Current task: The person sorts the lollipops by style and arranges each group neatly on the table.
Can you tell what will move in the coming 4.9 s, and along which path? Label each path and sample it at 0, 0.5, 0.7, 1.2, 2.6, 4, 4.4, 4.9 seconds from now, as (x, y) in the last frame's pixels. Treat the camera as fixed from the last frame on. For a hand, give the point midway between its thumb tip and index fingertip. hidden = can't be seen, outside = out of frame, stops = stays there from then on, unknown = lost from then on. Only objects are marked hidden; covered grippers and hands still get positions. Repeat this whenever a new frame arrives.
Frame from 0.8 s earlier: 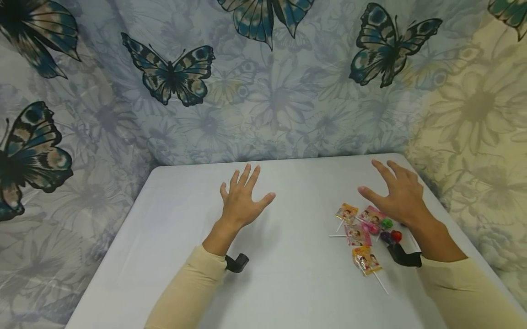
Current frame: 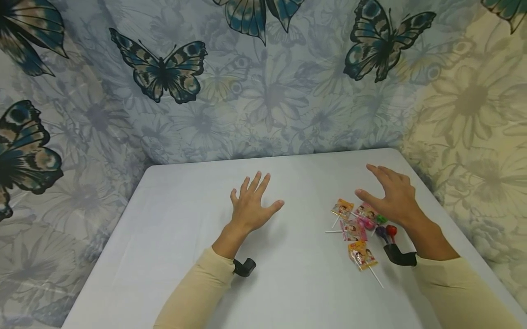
left hand: (283, 187) (297, 190) (304, 192) (318, 195) (349, 199) (349, 210) (345, 209) (340, 205)
right hand: (371, 178) (374, 183) (375, 185) (377, 189) (386, 193) (380, 205) (377, 209) (377, 211)

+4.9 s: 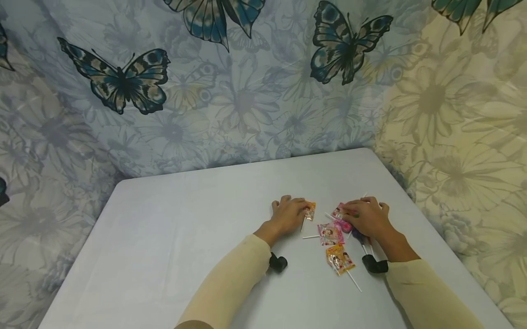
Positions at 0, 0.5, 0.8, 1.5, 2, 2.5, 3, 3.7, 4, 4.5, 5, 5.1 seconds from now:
left hand: (315, 208) (315, 209) (312, 208) (309, 207) (307, 207) (310, 209) (307, 206) (305, 209) (303, 209) (304, 202) (302, 200) (300, 199)

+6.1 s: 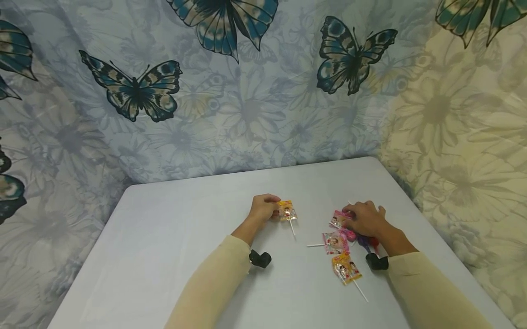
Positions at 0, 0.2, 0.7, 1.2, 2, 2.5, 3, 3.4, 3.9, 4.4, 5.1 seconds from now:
flat lollipop in orange wrapper: (287, 211) (278, 211) (257, 210) (238, 213) (217, 219) stops
left hand: (288, 204) (279, 203) (257, 203) (239, 205) (219, 212) (218, 214) (219, 216) (220, 218) stops

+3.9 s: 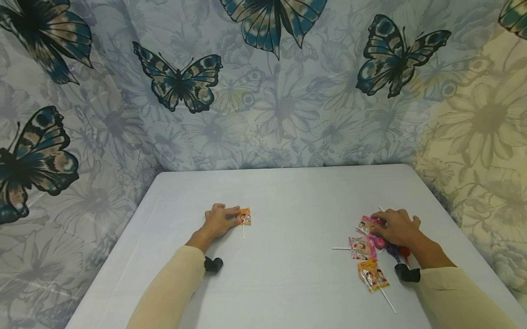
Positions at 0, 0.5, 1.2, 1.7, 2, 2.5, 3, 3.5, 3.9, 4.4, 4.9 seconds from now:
flat lollipop in pink wrapper: (368, 225) (368, 225) (367, 225) (368, 219) (368, 214) (369, 203) (362, 203) (348, 205) (334, 206) (315, 208) (298, 211)
right hand: (380, 225) (381, 224) (381, 219) (381, 209) (383, 205) (384, 193) (375, 194) (359, 194) (343, 196) (323, 200) (306, 202)

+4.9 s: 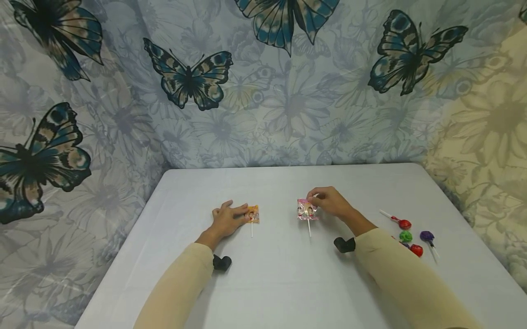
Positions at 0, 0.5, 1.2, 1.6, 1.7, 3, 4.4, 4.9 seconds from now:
flat lollipop in pink wrapper: (307, 209) (294, 212) (282, 212) (281, 213) stops
right hand: (315, 201) (302, 203) (290, 203) (288, 204) (288, 204) (287, 205) (293, 204) (304, 210)

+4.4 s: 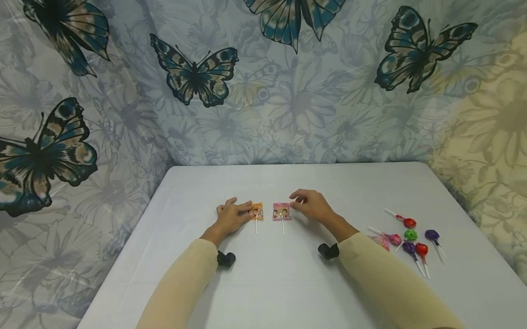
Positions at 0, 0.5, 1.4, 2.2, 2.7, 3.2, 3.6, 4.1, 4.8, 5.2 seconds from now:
right hand: (298, 202) (309, 208) (335, 216) (366, 228) (382, 241) (389, 249) (392, 257) (388, 263) (395, 267) (395, 262)

